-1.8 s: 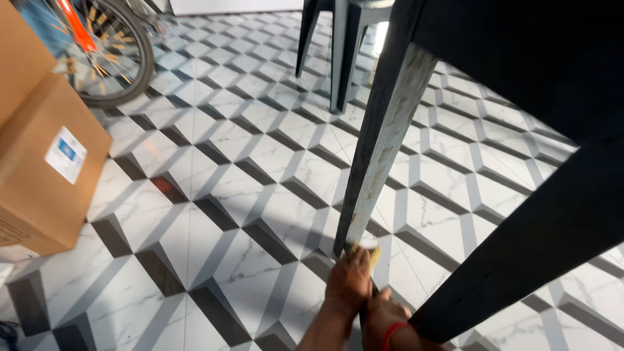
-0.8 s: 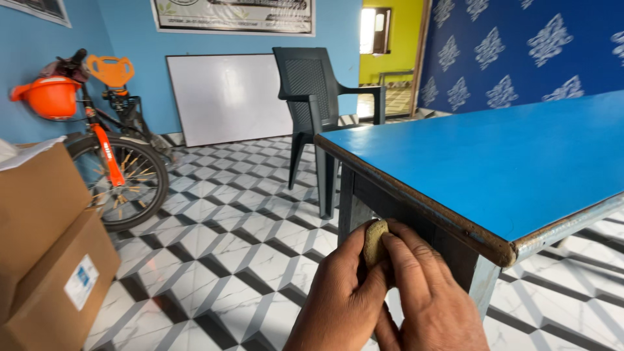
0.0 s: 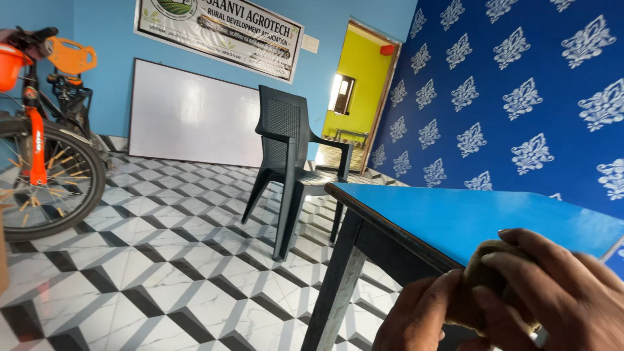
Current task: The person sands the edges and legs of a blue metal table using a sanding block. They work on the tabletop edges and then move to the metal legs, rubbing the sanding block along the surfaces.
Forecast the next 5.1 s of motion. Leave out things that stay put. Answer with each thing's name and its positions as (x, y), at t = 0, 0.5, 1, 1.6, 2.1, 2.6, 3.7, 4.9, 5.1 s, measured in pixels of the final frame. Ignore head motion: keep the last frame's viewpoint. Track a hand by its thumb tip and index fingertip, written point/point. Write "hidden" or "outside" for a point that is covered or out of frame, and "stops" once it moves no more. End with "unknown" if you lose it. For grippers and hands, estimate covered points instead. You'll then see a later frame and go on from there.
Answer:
yellowish sanding block: (487, 283) (434, 267) (442, 277) (323, 209) (388, 241) (434, 274) (332, 196) (327, 188) (367, 219)
left hand: (468, 324)/(457, 275) (466, 313)/(408, 256) (466, 320)/(406, 266) (463, 322)/(425, 275) (463, 321)/(442, 277) (417, 302)/(403, 248) (328, 205)/(331, 197) (325, 195)/(330, 180) (366, 241)/(364, 227)
right hand: (489, 293)/(498, 256) (448, 290)/(440, 228) (453, 291)/(449, 236) (326, 211)/(328, 213) (404, 252)/(409, 233) (434, 291)/(423, 244) (328, 199)/(340, 196) (325, 192)/(345, 188) (372, 234)/(378, 213)

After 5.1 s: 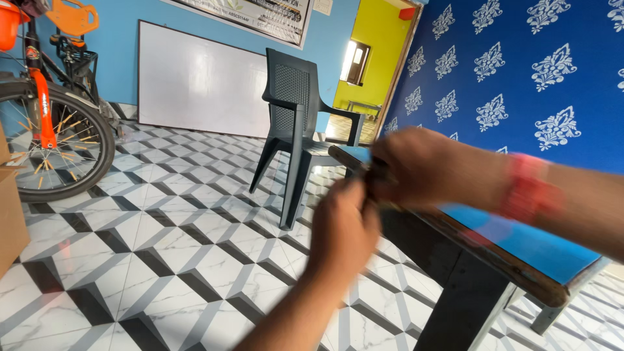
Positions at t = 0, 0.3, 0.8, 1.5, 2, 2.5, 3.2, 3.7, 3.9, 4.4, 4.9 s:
yellowish sanding block: (372, 181) (526, 257) (333, 157) (458, 270) hidden hidden hidden hidden hidden (435, 263) outside
left hand: (370, 205)/(369, 191) (510, 306)/(493, 223) (333, 166)/(337, 146) (468, 320)/(455, 296) (390, 243)/(379, 226) (339, 217)/(338, 220) (373, 240)/(371, 234) (340, 225)/(343, 230) (392, 277)/(380, 291) (408, 291)/(408, 276) outside
right hand: (377, 198)/(385, 176) (467, 254)/(475, 236) (332, 165)/(348, 152) (476, 298)/(475, 272) (405, 263)/(406, 256) (342, 227)/(346, 227) (399, 257)/(391, 248) (355, 229)/(352, 226) (432, 294)/(432, 289) (447, 326)/(441, 306) outside

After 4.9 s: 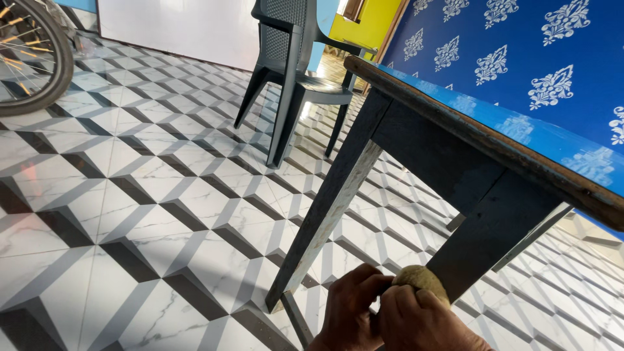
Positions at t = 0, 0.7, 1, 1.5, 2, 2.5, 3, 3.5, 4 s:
yellowish sanding block: (419, 286) (465, 242) (533, 205) (617, 137) (590, 117) (605, 22) (622, 14) outside outside
left hand: (390, 295)/(397, 279) (423, 264)/(427, 250) (477, 210)/(497, 173) (619, 105)/(570, 135) (560, 90)/(500, 116) (571, 44)/(547, 21) (621, 21)/(569, 2) (592, 40)/(540, 12) outside/(565, 16)
right hand: (398, 315)/(405, 306) (459, 310)/(444, 270) (553, 258)/(542, 214) (616, 147)/(575, 134) (611, 116)/(553, 89) (619, 42)/(596, 6) outside outside outside

